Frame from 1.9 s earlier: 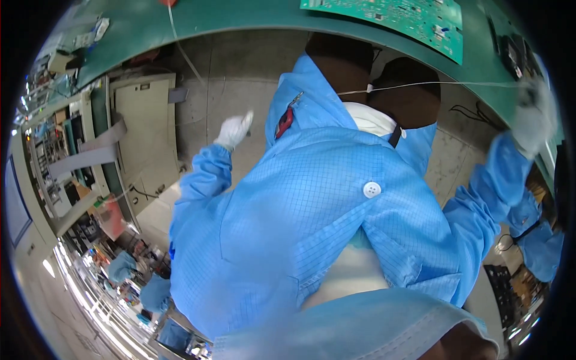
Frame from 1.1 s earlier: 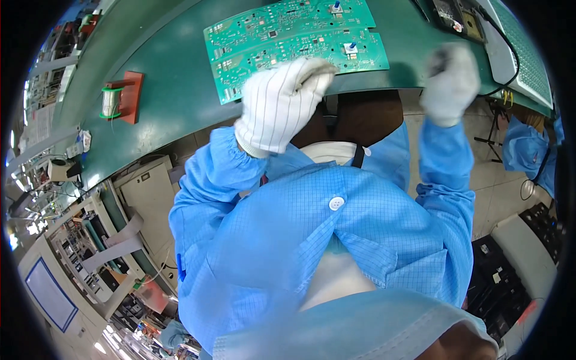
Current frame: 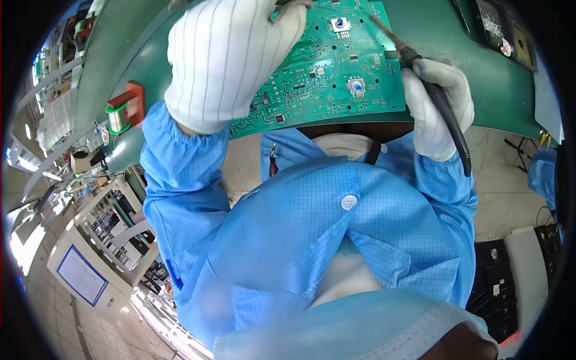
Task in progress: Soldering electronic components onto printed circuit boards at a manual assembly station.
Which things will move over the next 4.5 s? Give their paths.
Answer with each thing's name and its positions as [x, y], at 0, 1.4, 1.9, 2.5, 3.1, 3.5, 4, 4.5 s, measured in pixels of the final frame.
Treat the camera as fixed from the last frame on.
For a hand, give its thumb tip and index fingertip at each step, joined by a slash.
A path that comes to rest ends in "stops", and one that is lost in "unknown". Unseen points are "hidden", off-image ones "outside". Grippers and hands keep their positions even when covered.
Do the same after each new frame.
black-handled soldering iron: [423, 72] [422, 81] [421, 82] [420, 82] [422, 81] [354, 110] [339, 101] [337, 101]
strand of solder wire: [315, 4] hidden hidden hidden hidden [300, 31] [307, 31] [307, 32]
left hand: [296, 6]/[281, 3] [349, 2]/outside [338, 13]/outside [344, 24]/[302, 11] [329, 12]/[306, 7] [286, 29]/[275, 29] [291, 28]/[281, 27] [292, 35]/[286, 27]
right hand: [406, 76]/[419, 63] [400, 80]/[412, 66] [397, 80]/[411, 66] [397, 80]/[409, 67] [415, 78]/[427, 69] [345, 84]/[351, 84] [331, 78]/[332, 74] [326, 78]/[331, 75]

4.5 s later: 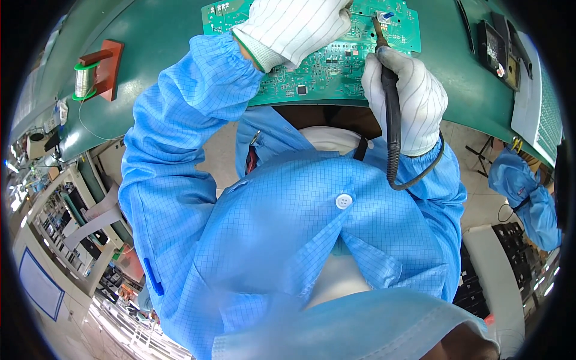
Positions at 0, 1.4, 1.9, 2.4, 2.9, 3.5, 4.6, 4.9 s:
black-handled soldering iron: [389, 79] [394, 83] [452, 102] [461, 85] [466, 87] [443, 85] [434, 91] [433, 91]
strand of solder wire: [357, 13] hidden hidden [352, 29] [362, 34] [363, 33] [353, 36] [353, 38]
left hand: [341, 11]/[338, 2] [414, 33]/[368, 19] [403, 34]/[366, 10] [351, 38]/[332, 24] [354, 34]/[344, 26] [349, 27]/[344, 20] [334, 26]/[343, 19] [338, 30]/[343, 22]
right hand: [369, 58]/[382, 55] [382, 66]/[387, 56] [433, 86]/[443, 76] [451, 77]/[457, 74] [452, 78]/[458, 73] [433, 94]/[438, 83] [431, 104]/[432, 92] [427, 105]/[430, 93]

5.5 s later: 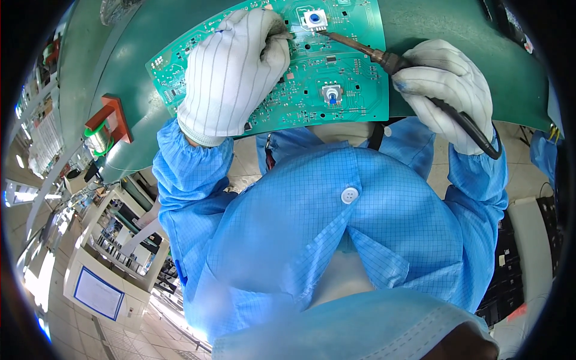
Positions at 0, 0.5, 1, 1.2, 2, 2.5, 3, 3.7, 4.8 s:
black-handled soldering iron: [414, 77] [406, 76] [403, 78] [403, 79] [401, 82] [400, 84] [424, 89] [487, 65] hidden
strand of solder wire: [299, 34] [295, 33] [291, 34] [292, 33] [294, 34] [298, 35] [302, 30] [316, 81] [318, 37]
wide green double circuit board: [273, 63] [273, 63] [273, 63] [273, 63] [273, 63] [273, 63] [273, 63] [273, 63] [258, 34]
left hand: [273, 35]/[276, 26] [275, 40]/[272, 28] [274, 44]/[268, 36] [273, 44]/[269, 36] [279, 45]/[272, 37] [282, 46]/[277, 34] [283, 39]/[277, 33] [298, 86]/[292, 75] [306, 45]/[294, 39]
right hand: [411, 94]/[404, 80] [404, 93]/[396, 78] [399, 94]/[392, 80] [399, 93]/[391, 79] unknown

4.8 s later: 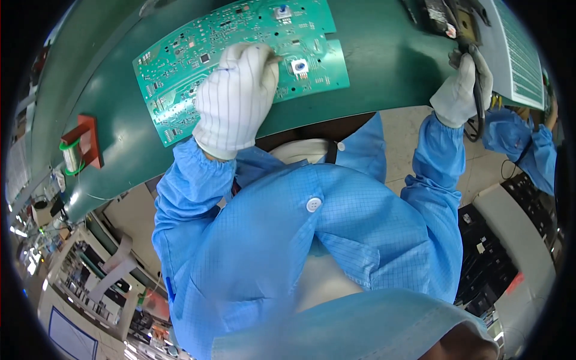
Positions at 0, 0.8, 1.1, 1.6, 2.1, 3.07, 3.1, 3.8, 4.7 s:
black-handled soldering iron: [472, 54] [386, 90] [383, 92] [381, 93] [382, 94] [380, 94] [380, 94] [384, 94] [325, 116]
strand of solder wire: [286, 56] [301, 32] [314, 28] [315, 30] [319, 33] [292, 23] [290, 23] [290, 29] [277, 55]
wide green double circuit board: [236, 56] [240, 38] stops
left hand: [276, 63]/[267, 57] [285, 33]/[276, 24] [296, 16]/[282, 9] [302, 20]/[286, 14] [309, 24]/[296, 16] [305, 45]/[285, 20] [308, 47]/[284, 21] [297, 39]/[273, 39] [263, 59]/[253, 58]
right hand: [463, 60]/[465, 50] [368, 84]/[377, 77] [364, 86]/[374, 76] [358, 87]/[371, 78] [359, 88]/[372, 80] [358, 88]/[369, 79] [358, 88]/[369, 79] [368, 88]/[375, 77] [313, 101]/[316, 98]

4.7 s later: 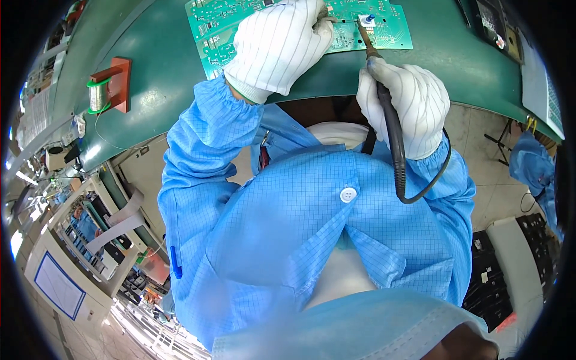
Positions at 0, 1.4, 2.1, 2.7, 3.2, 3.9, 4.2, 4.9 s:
black-handled soldering iron: [382, 86] [377, 85] [368, 89] [374, 91] [441, 93] [477, 60] [465, 53] [490, 43]
left hand: [326, 21]/[316, 18] [326, 29]/[323, 19] [373, 12]/[324, 3] [377, 13]/[324, 5] [374, 15]/[324, 0] [353, 25]/[323, 7] [347, 28]/[312, 26] [367, 25]/[319, 16]
right hand: [371, 71]/[377, 65] [367, 68]/[371, 61] [365, 75]/[365, 66] [366, 74]/[372, 67] [425, 72]/[436, 69] [467, 53]/[471, 45] [456, 42]/[457, 38] [498, 53]/[492, 46]

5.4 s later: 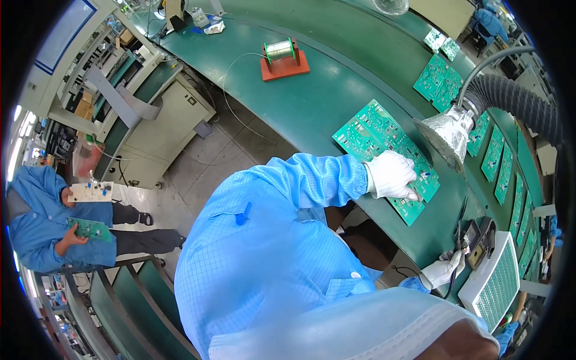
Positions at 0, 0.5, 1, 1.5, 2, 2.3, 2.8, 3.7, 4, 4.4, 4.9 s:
black-handled soldering iron: [458, 249] [458, 254] [442, 286] [412, 320] [386, 340] [378, 349] [376, 347] [381, 343] [377, 350] stops
left hand: [414, 201]/[401, 179] [414, 204]/[400, 183] [389, 236]/[378, 208] [364, 262]/[351, 231] [322, 280]/[306, 249] [285, 313]/[270, 289] [275, 323]/[266, 305] [275, 316]/[268, 299] [273, 319]/[268, 301] [266, 316]/[263, 297] [266, 311]/[258, 298]
right hand: [461, 253]/[460, 249] [460, 256]/[461, 251] [442, 290]/[445, 285] [415, 324]/[420, 315] [383, 347]/[393, 340] [375, 357]/[386, 347] [374, 356]/[384, 348] [378, 351]/[385, 344] [373, 357]/[381, 350] stops

